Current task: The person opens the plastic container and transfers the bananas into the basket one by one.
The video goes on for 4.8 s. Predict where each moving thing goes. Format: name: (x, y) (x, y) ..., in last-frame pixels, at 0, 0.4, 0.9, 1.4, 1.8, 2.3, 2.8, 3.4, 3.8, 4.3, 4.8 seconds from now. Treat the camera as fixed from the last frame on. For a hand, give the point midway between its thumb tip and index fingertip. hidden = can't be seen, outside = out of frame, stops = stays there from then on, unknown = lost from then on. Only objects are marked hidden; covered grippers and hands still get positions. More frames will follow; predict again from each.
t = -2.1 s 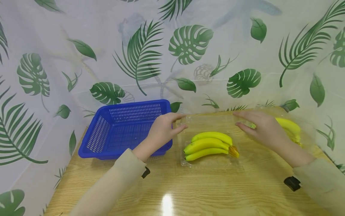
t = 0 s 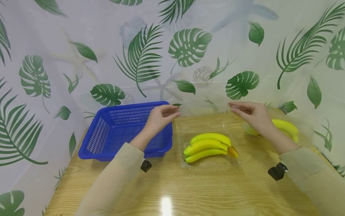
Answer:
left hand: (184, 111) (179, 115) (177, 121) (186, 127) (194, 131) (200, 134) (204, 139) (208, 138) (205, 138) stops

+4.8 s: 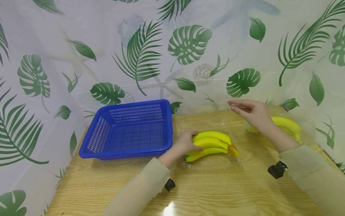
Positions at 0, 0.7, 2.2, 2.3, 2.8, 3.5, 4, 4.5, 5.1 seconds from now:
bunch of yellow bananas: (210, 145) (210, 144) (212, 141) (212, 141) (211, 139) (197, 133) (179, 124) (161, 113) (140, 105)
left hand: (204, 137) (203, 137) (205, 132) (206, 132) (204, 130) (191, 125) (176, 117) (159, 109) (138, 101)

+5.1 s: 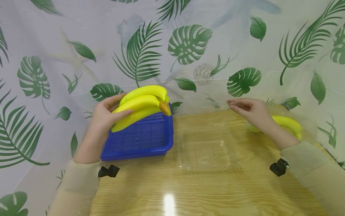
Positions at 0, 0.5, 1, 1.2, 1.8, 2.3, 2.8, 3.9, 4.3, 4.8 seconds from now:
bunch of yellow bananas: (140, 106) (131, 108) (129, 113) (130, 115) (134, 124) (136, 130) (138, 135) stops
left hand: (138, 102) (130, 104) (129, 109) (130, 111) (133, 118) (137, 123) (138, 128) (139, 127) (139, 123) (148, 118)

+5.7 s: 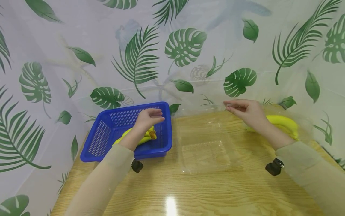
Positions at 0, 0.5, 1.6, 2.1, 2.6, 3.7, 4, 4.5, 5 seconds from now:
clear plastic clamshell container: (205, 143) (204, 142) (207, 133) (201, 125) (198, 123) (199, 127) stops
left hand: (169, 114) (175, 112) (182, 102) (179, 97) (177, 96) (175, 103) (177, 109) (191, 110) (202, 110)
right hand: (226, 107) (224, 104) (223, 92) (219, 89) (217, 92) (222, 97) (222, 105) (229, 109) (242, 112)

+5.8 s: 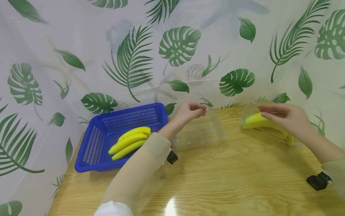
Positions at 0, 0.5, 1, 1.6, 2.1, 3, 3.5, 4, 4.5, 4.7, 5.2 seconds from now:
single yellow banana: (264, 118) (264, 118) (264, 118) (264, 118) (264, 118) (264, 118) (264, 118) (269, 117) (270, 120) (271, 120) (272, 123)
left hand: (208, 109) (208, 109) (214, 111) (220, 111) (226, 113) (240, 114) (246, 114) (248, 117) (248, 121) (248, 122) (248, 130)
right hand: (259, 111) (271, 112) (286, 113) (300, 115) (304, 118) (304, 127) (303, 128) unknown

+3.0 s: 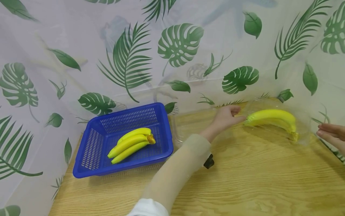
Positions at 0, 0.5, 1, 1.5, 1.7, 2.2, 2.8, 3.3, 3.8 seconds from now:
clear plastic clamshell container: (277, 122) (277, 122) (278, 122) (279, 123) (279, 124) (280, 127) (281, 133) (278, 138) (277, 146)
single yellow banana: (274, 114) (274, 114) (275, 114) (276, 116) (277, 117) (278, 120) (278, 126) (276, 131) (274, 138)
left hand: (243, 112) (249, 112) (252, 116) (252, 120) (252, 121) (253, 129) (253, 140) (252, 142) (248, 151)

